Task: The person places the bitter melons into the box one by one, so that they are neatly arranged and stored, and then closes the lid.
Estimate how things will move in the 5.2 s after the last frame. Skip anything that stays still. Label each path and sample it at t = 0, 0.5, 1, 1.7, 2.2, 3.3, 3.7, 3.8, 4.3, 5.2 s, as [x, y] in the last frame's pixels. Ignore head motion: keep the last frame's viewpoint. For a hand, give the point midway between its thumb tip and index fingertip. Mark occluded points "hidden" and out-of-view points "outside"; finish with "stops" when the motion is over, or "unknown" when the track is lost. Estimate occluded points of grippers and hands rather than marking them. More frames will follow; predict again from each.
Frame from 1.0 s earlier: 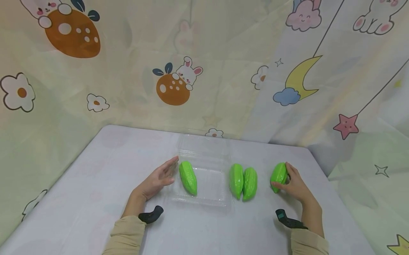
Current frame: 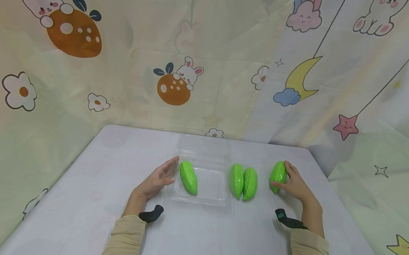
green toy bitter melon: [278, 176] [277, 175] [277, 172] [273, 167] [269, 165] [242, 164] [227, 167] [223, 166] [207, 166] [203, 170]
right hand: [282, 173] [281, 171] [280, 168] [277, 164] [272, 163] [243, 163] [227, 166] [223, 166] [206, 165] [203, 169]

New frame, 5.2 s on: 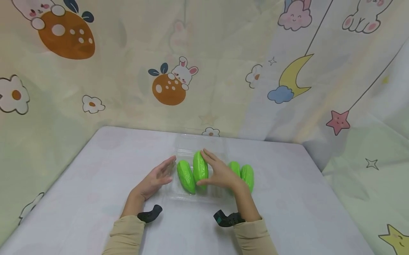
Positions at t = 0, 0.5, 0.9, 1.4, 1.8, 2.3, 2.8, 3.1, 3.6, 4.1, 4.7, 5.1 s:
green toy bitter melon: [200, 169] [201, 172] [202, 174] [201, 176] [201, 176] [200, 177] [198, 176] stops
right hand: [200, 168] [200, 170] [200, 172] [199, 174] stops

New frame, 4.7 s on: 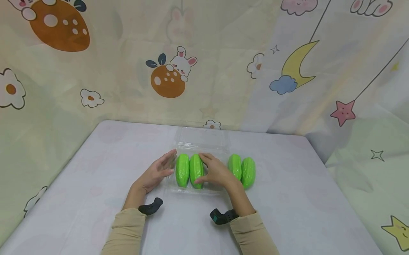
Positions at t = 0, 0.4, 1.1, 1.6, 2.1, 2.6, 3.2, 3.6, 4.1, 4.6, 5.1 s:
right hand: [198, 169] [197, 168] [197, 169] [198, 170] [198, 171] [199, 171] [198, 171] [198, 171] [204, 164] [237, 155] [256, 162]

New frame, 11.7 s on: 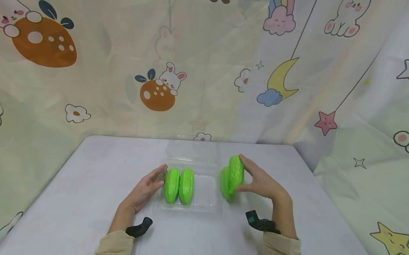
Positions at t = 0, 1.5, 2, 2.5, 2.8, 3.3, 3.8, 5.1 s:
green toy bitter melon: [236, 174] [203, 185] stops
right hand: [239, 173] [205, 183] [205, 183] [203, 184] [203, 184] [204, 185] stops

